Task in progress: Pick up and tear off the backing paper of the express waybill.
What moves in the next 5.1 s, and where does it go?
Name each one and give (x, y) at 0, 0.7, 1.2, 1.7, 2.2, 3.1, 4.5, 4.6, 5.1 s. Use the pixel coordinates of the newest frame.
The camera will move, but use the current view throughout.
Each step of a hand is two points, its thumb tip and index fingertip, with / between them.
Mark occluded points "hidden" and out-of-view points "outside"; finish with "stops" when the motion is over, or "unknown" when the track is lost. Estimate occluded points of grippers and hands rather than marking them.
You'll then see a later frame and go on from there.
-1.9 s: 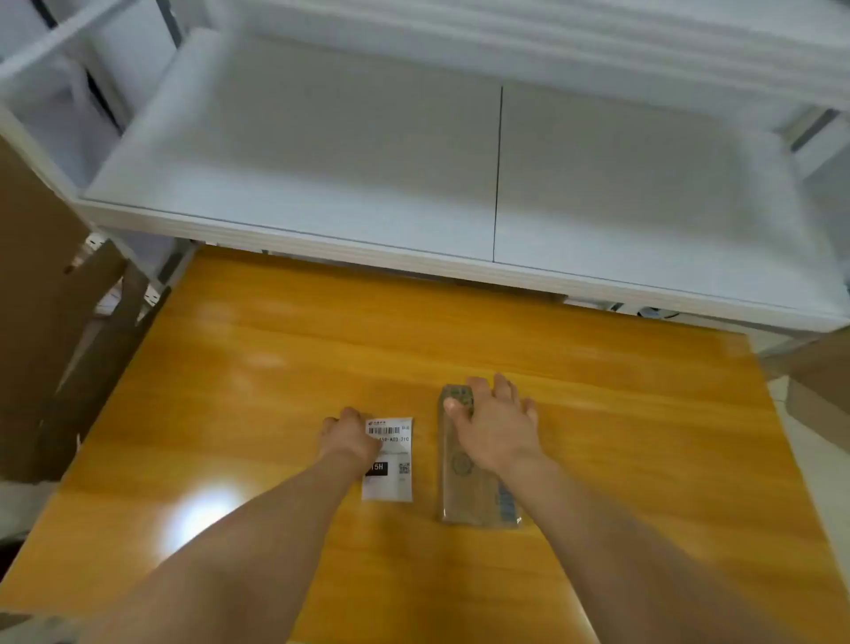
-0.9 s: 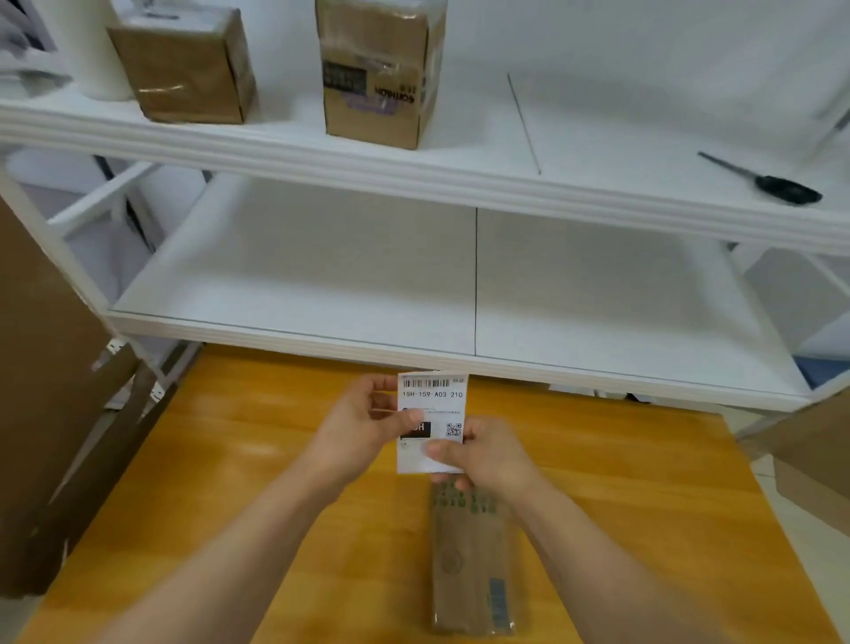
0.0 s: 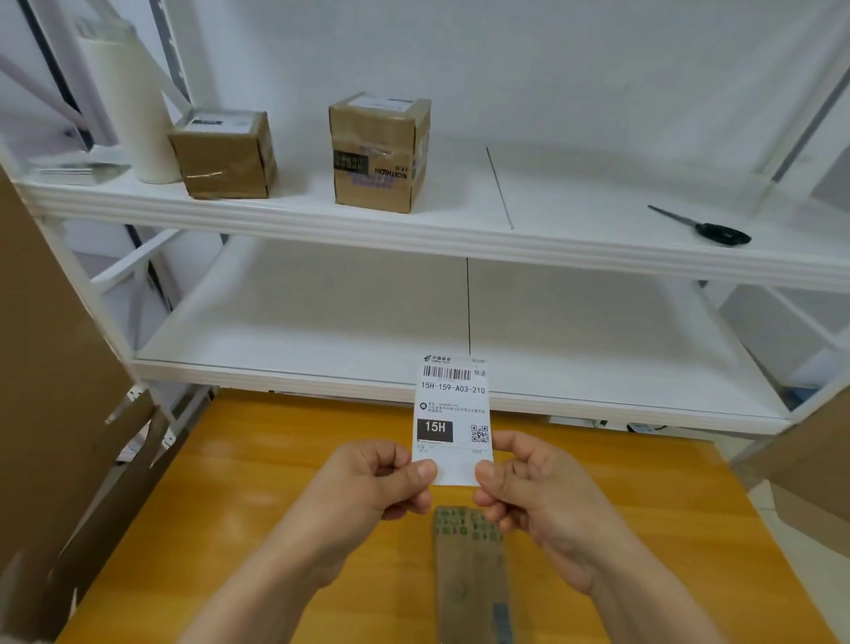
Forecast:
white printed express waybill: (452, 420) (465, 427) (471, 417) (474, 417) (465, 413) (434, 465) (475, 457) (478, 456) (465, 444)
left hand: (438, 466)/(423, 486) (440, 484)/(445, 494) (436, 477)/(441, 491) (387, 436)/(425, 479) (412, 462)/(428, 483) (412, 447)/(429, 458) (464, 487)/(464, 464) (457, 482)/(456, 460) (416, 457)/(418, 458)
right hand: (469, 472)/(467, 442) (486, 503)/(492, 424) (488, 515)/(474, 473) (526, 527)/(483, 464) (497, 511)/(474, 466) (452, 477)/(428, 435) (486, 448)/(469, 455) (490, 450)/(467, 455) (478, 449)/(460, 448)

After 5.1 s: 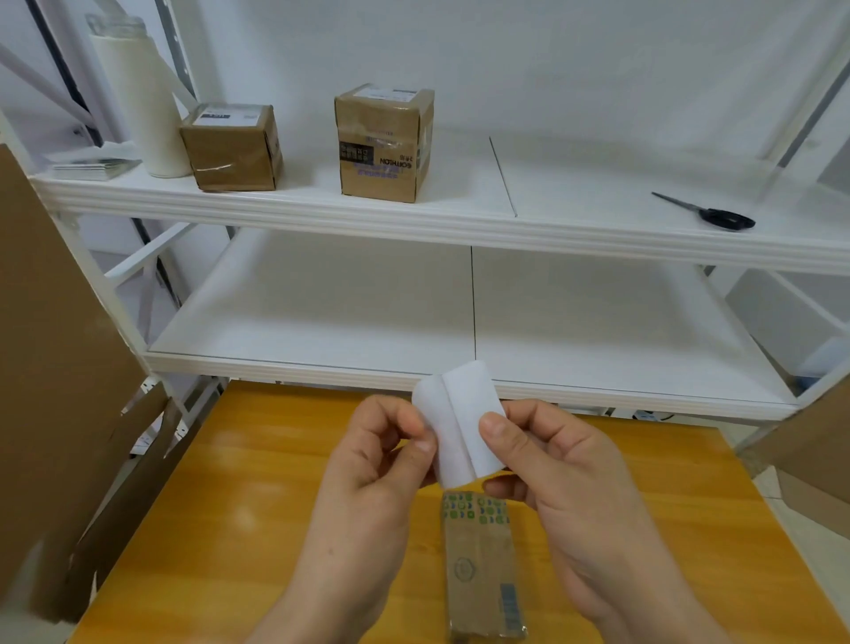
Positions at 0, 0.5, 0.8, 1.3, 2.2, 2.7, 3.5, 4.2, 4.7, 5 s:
white printed express waybill: (473, 418) (476, 407) (480, 407) (482, 414) (500, 423) (500, 420) (510, 413) (523, 413) (525, 416) (542, 420)
blank glossy backing paper: (436, 424) (433, 414) (431, 412) (422, 423) (418, 441) (413, 435) (414, 436) (419, 440) (417, 444) (406, 461)
left hand: (426, 432)/(428, 432) (453, 423)/(446, 412) (436, 419)/(445, 414) (447, 432)/(422, 416) (440, 429)/(448, 402) (435, 434)/(434, 400) (418, 438)/(416, 412) (410, 441)/(413, 428) (400, 451)/(394, 441) (384, 471)/(380, 460)
right hand: (485, 422)/(468, 421) (491, 402)/(470, 411) (489, 412)/(474, 413) (499, 411)/(480, 416) (508, 422)/(489, 406) (506, 416)/(498, 410) (530, 407)/(527, 396) (552, 406)/(550, 401) (555, 408)/(555, 404) (548, 417)/(549, 410)

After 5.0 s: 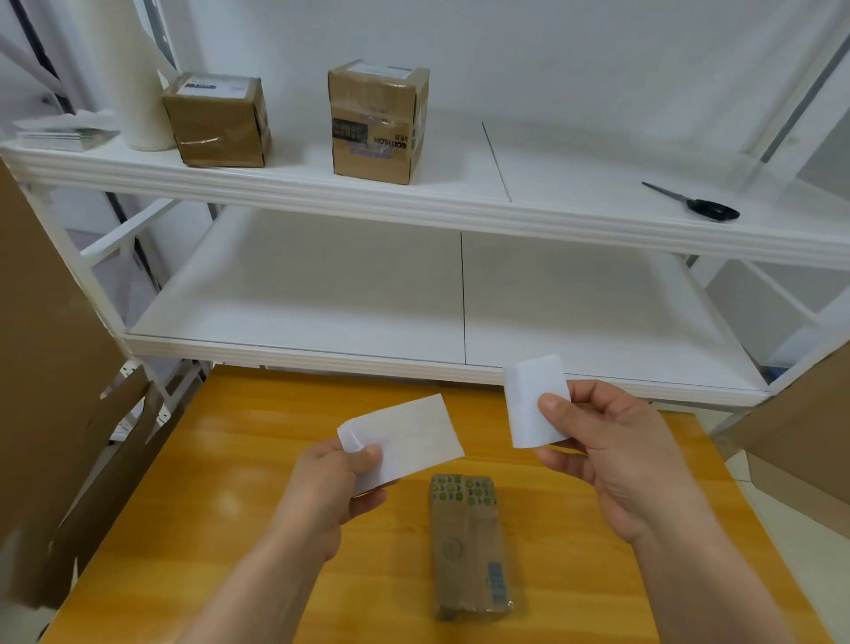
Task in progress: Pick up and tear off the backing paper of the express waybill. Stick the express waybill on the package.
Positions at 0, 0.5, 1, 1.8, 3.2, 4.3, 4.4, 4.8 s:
white printed express waybill: (537, 401) (490, 429) (488, 446) (483, 424) (482, 454) (471, 535) stops
blank glossy backing paper: (401, 442) (378, 492) (353, 537) (368, 540) stops
left hand: (378, 453)/(373, 442) (369, 528)/(368, 519) (368, 568)/(365, 571) (447, 406)/(446, 418) (456, 469)/(460, 432) (448, 538)/(452, 515) (448, 535)/(451, 515) (449, 538)/(453, 525)
right hand: (542, 398)/(543, 392) (492, 425)/(494, 421) (488, 444)/(493, 441) (481, 438)/(486, 442) (508, 473)/(511, 465) (495, 549)/(487, 534) (494, 549)/(485, 535) (498, 551)/(483, 541)

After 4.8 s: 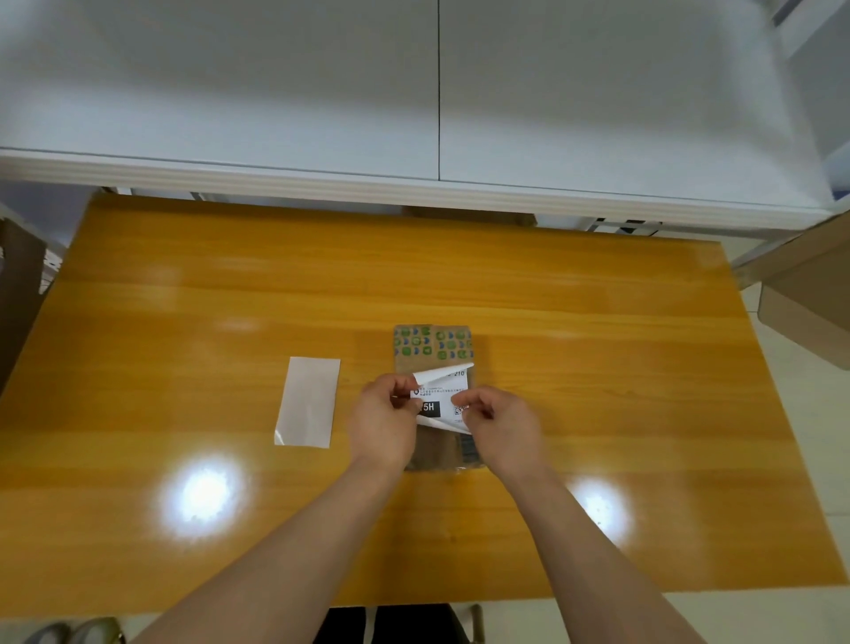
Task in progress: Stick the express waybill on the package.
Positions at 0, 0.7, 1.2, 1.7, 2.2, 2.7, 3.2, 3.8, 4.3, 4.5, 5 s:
left hand: (413, 399)/(418, 385) (413, 398)/(419, 377) (413, 401)/(426, 381) (418, 402)/(428, 380) (419, 415)/(432, 379) (420, 429)/(437, 381) (415, 437)/(434, 381) (414, 418)/(439, 380) (417, 416)/(433, 360) (417, 417)/(435, 361) (428, 391)/(428, 349)
right hand: (471, 410)/(454, 400) (470, 410)/(453, 395) (468, 408)/(453, 394) (469, 407)/(455, 392) (460, 421)/(444, 392) (462, 430)/(440, 393) (479, 442)/(449, 398) (459, 416)/(443, 389) (460, 387)/(445, 357) (462, 386)/(444, 345) (453, 378)/(453, 357)

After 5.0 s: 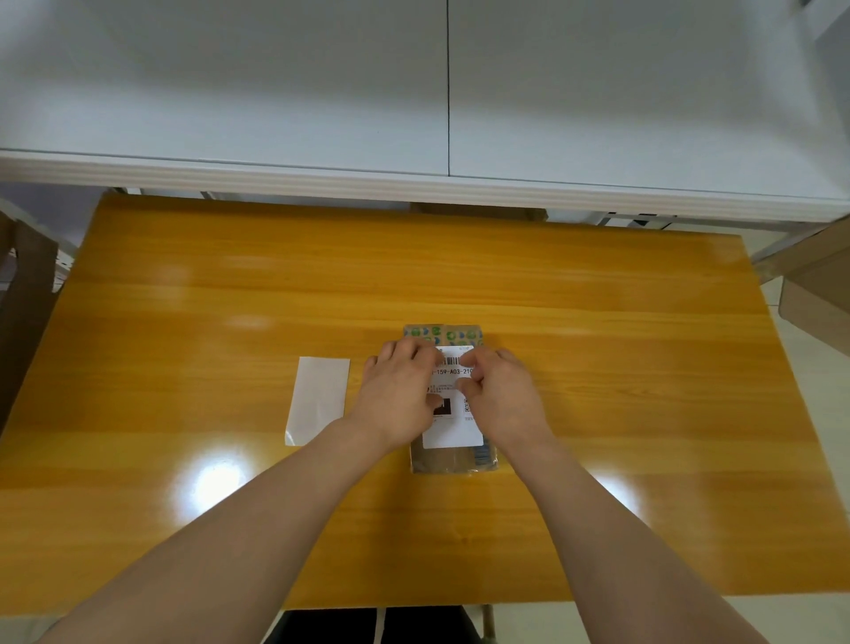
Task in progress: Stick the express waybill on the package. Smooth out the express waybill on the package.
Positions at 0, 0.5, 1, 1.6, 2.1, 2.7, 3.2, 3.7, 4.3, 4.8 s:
white printed express waybill: (452, 397) (450, 397) (453, 401) (452, 402) (453, 402) (451, 407) (452, 409) (452, 427) (454, 423) (463, 428)
flat brown package with green-printed tape: (449, 400) (450, 399) (453, 404) (451, 403) (452, 403) (450, 409) (450, 411) (452, 428) (455, 425) (463, 429)
left hand: (439, 392)/(438, 349) (446, 386)/(418, 309) (439, 392)/(425, 328) (425, 348)/(430, 326) (425, 348)/(428, 325) (437, 407)/(430, 333) (437, 364)/(437, 335) (455, 395)/(439, 346) (445, 362)/(440, 348) (463, 405)/(451, 343)
right hand: (464, 379)/(465, 357) (446, 382)/(464, 317) (449, 366)/(456, 326) (442, 359)/(449, 323) (468, 347)/(456, 324) (444, 404)/(458, 333) (447, 351)/(453, 331) (448, 400)/(459, 344) (455, 351)/(457, 336) (445, 413)/(463, 342)

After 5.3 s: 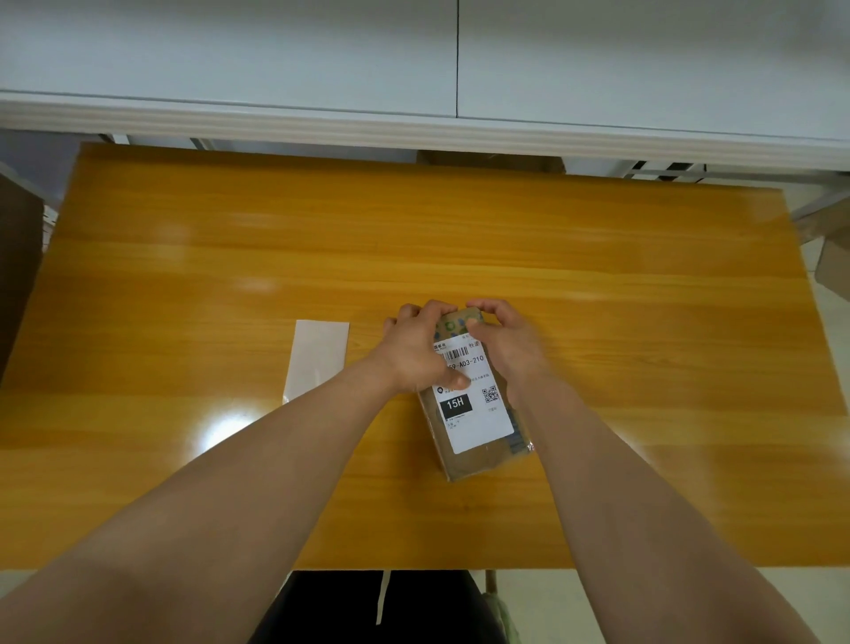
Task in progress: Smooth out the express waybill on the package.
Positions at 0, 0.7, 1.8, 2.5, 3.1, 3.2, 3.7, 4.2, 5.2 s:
white printed express waybill: (470, 393) (458, 381) (465, 379) (462, 364) stops
flat brown package with green-printed tape: (471, 396) (455, 384) (459, 380) (456, 365) (449, 368) (448, 368) (448, 368) (448, 369) (456, 372)
left hand: (467, 381)/(451, 306) (454, 367)/(454, 310) (480, 360)/(451, 308) (463, 325)/(442, 304) (470, 330)/(464, 315) (463, 323)/(465, 316) (455, 310)/(464, 316) (479, 353)/(465, 322) (456, 329)/(427, 308)
right hand: (470, 324)/(467, 306) (442, 372)/(455, 331) (476, 393)/(493, 349) (488, 341)/(482, 325) (488, 350)/(487, 322) (493, 347)/(486, 323) (504, 334)/(487, 324) (475, 346)/(479, 327) (479, 344)/(504, 301)

